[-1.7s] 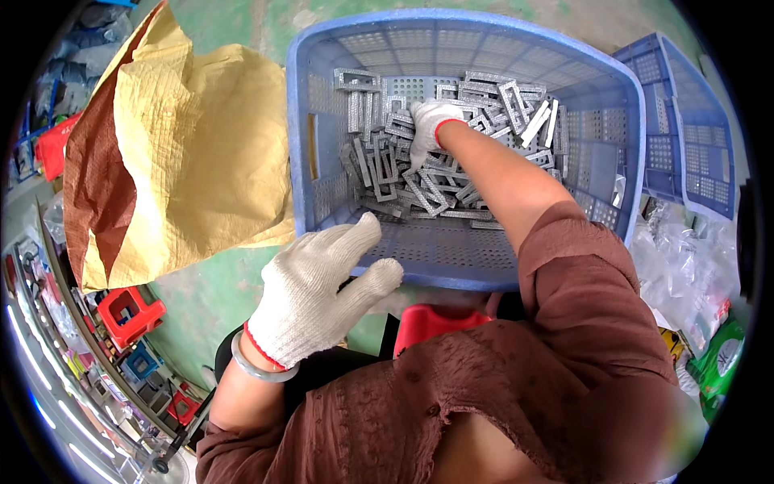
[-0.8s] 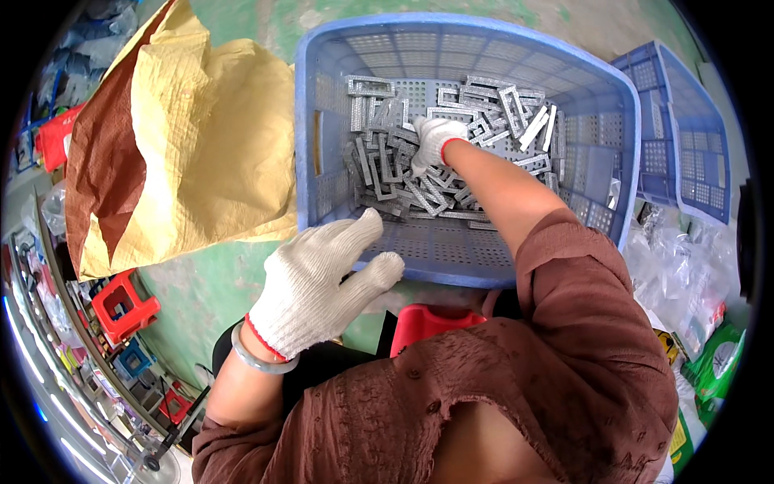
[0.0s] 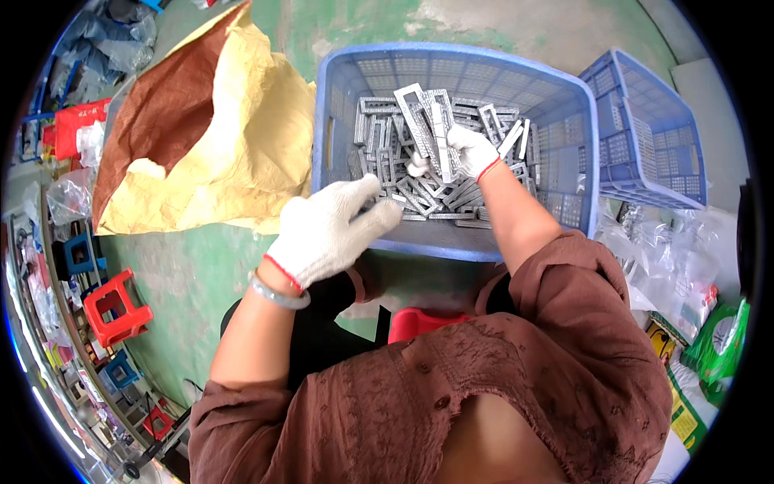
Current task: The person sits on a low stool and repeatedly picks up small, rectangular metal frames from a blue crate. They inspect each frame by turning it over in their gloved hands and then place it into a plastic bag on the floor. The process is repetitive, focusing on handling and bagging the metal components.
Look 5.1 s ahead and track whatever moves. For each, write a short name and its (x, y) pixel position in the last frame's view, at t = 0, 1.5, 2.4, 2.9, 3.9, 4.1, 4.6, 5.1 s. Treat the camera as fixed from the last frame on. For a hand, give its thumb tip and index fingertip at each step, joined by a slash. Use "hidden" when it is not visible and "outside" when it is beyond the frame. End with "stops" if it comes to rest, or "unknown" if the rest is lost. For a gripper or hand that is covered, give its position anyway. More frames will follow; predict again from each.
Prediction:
bunch of gray metal frames: (426, 131) (639, 190) (618, 180) (619, 161) (578, 200) (597, 224) (612, 213) (609, 240)
gray rectangular metal frame: hidden hidden hidden hidden (530, 211) (536, 220) (549, 258) (500, 266)
gray rectangular metal frame: hidden hidden hidden hidden (586, 168) (616, 188) (632, 171) (624, 202)
left hand: (397, 214)/(374, 199) (573, 362)/(630, 375) (651, 286)/(653, 256) (652, 310)/(702, 233) (489, 213)/(531, 177) (467, 202)/(546, 240) (468, 239)/(540, 326) (421, 242)/(499, 319)
right hand: (453, 140)/(421, 140) (667, 195)/(637, 165) (633, 187)/(612, 152) (643, 176)/(616, 122) (637, 195)/(580, 143) (649, 207)/(626, 184) (645, 211)/(630, 159) (640, 227)/(619, 205)

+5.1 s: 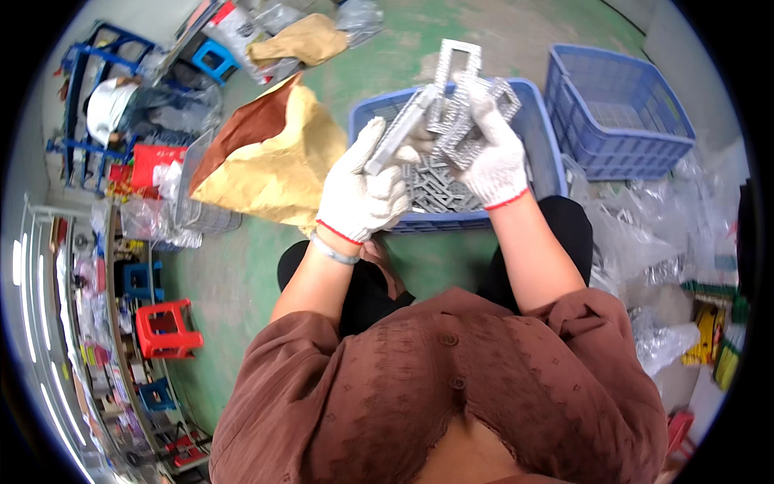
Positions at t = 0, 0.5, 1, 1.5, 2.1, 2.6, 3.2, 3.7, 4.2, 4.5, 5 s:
bunch of gray metal frames: (467, 106) (445, 108) (444, 147) (459, 128) (462, 111) (476, 107) (458, 114) (440, 121) (441, 139) (454, 140) (464, 141)
gray rectangular metal frame: (453, 82) (432, 89) (399, 124) (375, 113) (381, 97) (639, 190) hidden hidden hidden hidden hidden
left hand: (367, 127)/(412, 156) (226, 118)/(247, 115) (403, 91)/(400, 88) (330, 98)/(343, 75) (337, 92)/(347, 69) (648, 194)/(638, 185) (622, 141)/(615, 106) (453, 170)/(421, 121) (422, 165)/(412, 133) (406, 160)/(405, 140) (366, 122)/(389, 122)
right hand: (483, 91)/(453, 85) (470, 89)/(429, 91) (440, 107)/(403, 114) (475, 91)/(436, 89) (452, 93)/(434, 98) (474, 104)/(454, 88) (503, 95)/(481, 77) (494, 90)/(442, 96) (489, 89)/(421, 106) (467, 88)/(440, 104) (486, 86)/(455, 98)

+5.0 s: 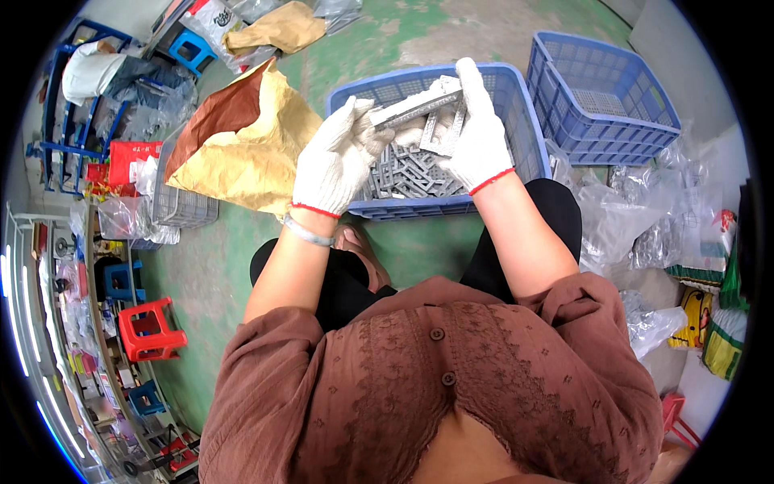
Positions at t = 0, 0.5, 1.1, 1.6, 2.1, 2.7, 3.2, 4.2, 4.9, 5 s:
bunch of gray metal frames: (445, 123) (438, 121) (434, 118) (439, 118) (421, 119) (407, 159) (367, 139) (369, 129) stops
gray rectangular metal frame: (415, 109) (405, 114) (384, 112) (334, 95) hidden hidden hidden hidden hidden hidden
left hand: (343, 106)/(367, 106) (353, 104)/(406, 127) (364, 139)/(337, 98) (305, 123)/(292, 92) (241, 99)/(221, 96) (377, 132)/(376, 132) (324, 144)/(326, 113) (327, 146)/(330, 121) (338, 150)/(342, 126) (341, 150)/(343, 126)
right hand: (468, 67)/(436, 80) (462, 71)/(436, 80) (428, 103)/(417, 76) (422, 99)/(417, 96) (475, 64)/(393, 88) (454, 74)/(361, 150) (443, 72)/(383, 103) (418, 103)/(391, 109) (426, 99)/(396, 103) (425, 97)/(397, 103)

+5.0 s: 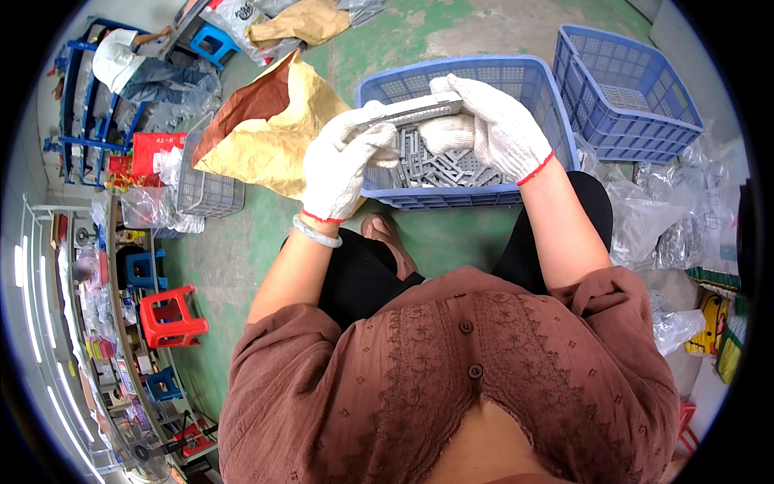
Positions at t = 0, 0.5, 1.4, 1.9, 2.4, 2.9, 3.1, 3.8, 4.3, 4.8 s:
bunch of gray metal frames: (409, 113) (414, 123) (418, 116) (419, 116) (443, 140) (462, 154) (463, 158) (453, 155) (583, 100) (571, 143)
left hand: (377, 135)/(378, 112) (382, 138)/(374, 101) (384, 133)/(386, 110) (386, 133)/(390, 117) (442, 182)/(422, 140) (481, 207)/(470, 159) (480, 207)/(466, 154) (469, 203)/(458, 179) (432, 163)/(423, 142) (433, 191)/(420, 169)
right hand: (461, 85)/(432, 90) (467, 98)/(441, 74) (474, 87)/(443, 80) (470, 88)/(441, 86) (474, 76)/(444, 84) (466, 79)/(439, 91) (469, 83)/(443, 86) (452, 91)/(440, 105) (601, 84)/(598, 88) (578, 151)/(577, 152)

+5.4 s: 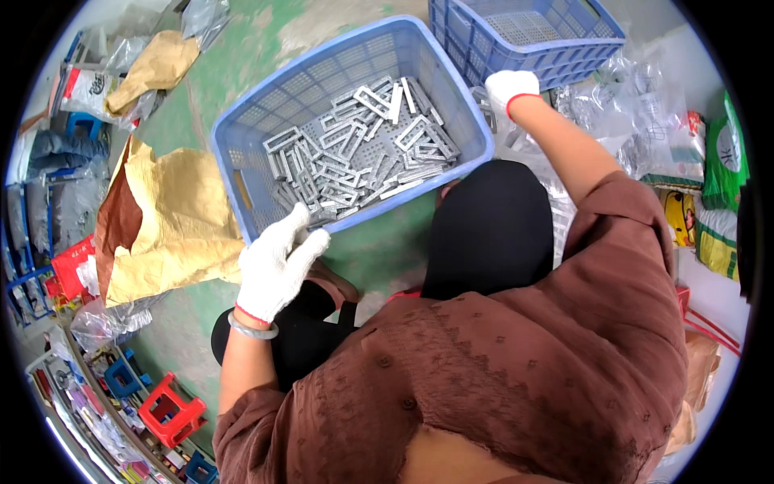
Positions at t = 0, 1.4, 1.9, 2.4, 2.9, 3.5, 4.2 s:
bunch of gray metal frames: hidden (407, 94) (394, 106) (261, 179) (258, 178) (262, 177) (274, 163)
gray rectangular metal frame: hidden hidden hidden hidden (281, 201) (276, 230) (266, 196)
left hand: (322, 239)/(302, 213) (293, 237)/(282, 215) (292, 228)/(282, 207) (266, 196)/(262, 168) (247, 218)/(233, 182) (250, 211)/(197, 176) (229, 199)/(211, 171)
right hand: (500, 92)/(499, 91) (405, 115)/(420, 100) (387, 114)/(391, 116) (301, 196)/(263, 170) (263, 146)/(253, 135) (268, 154)/(260, 159) (279, 144)/(266, 151)

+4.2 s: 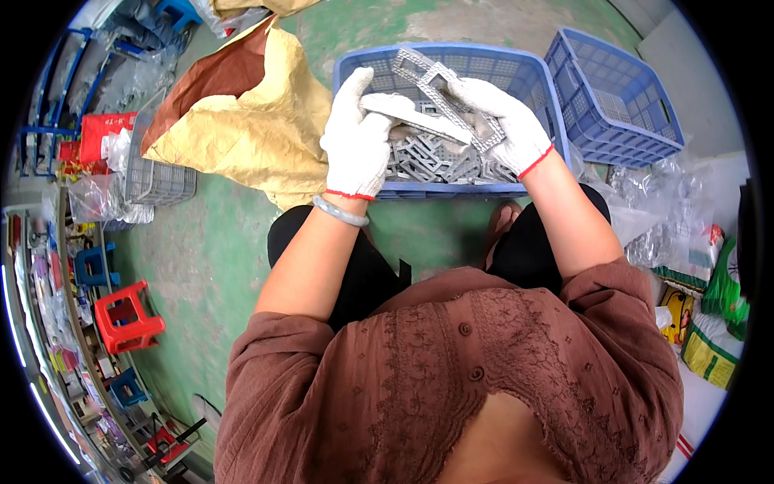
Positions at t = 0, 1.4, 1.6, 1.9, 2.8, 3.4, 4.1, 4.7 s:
bunch of gray metal frames: (447, 97) (457, 87) (456, 84) (458, 82) (455, 77) (458, 80) (459, 83) (452, 86)
gray rectangular metal frame: (417, 120) (416, 102) (416, 102) (416, 103) (447, 109) (434, 109) (423, 104) (416, 107)
left hand: (390, 102)/(372, 76) (392, 110)/(382, 84) (393, 111)/(382, 84) (396, 115)/(385, 84) (439, 144)/(454, 118) (449, 140)/(439, 113) (364, 87)/(415, 98) (369, 85)/(410, 100)
right hand: (464, 85)/(442, 86) (471, 91)/(456, 84) (471, 88)/(455, 85) (472, 82)/(460, 84) (469, 73)/(448, 62) (469, 74)/(450, 68) (472, 74)/(450, 72) (467, 75)/(446, 74)

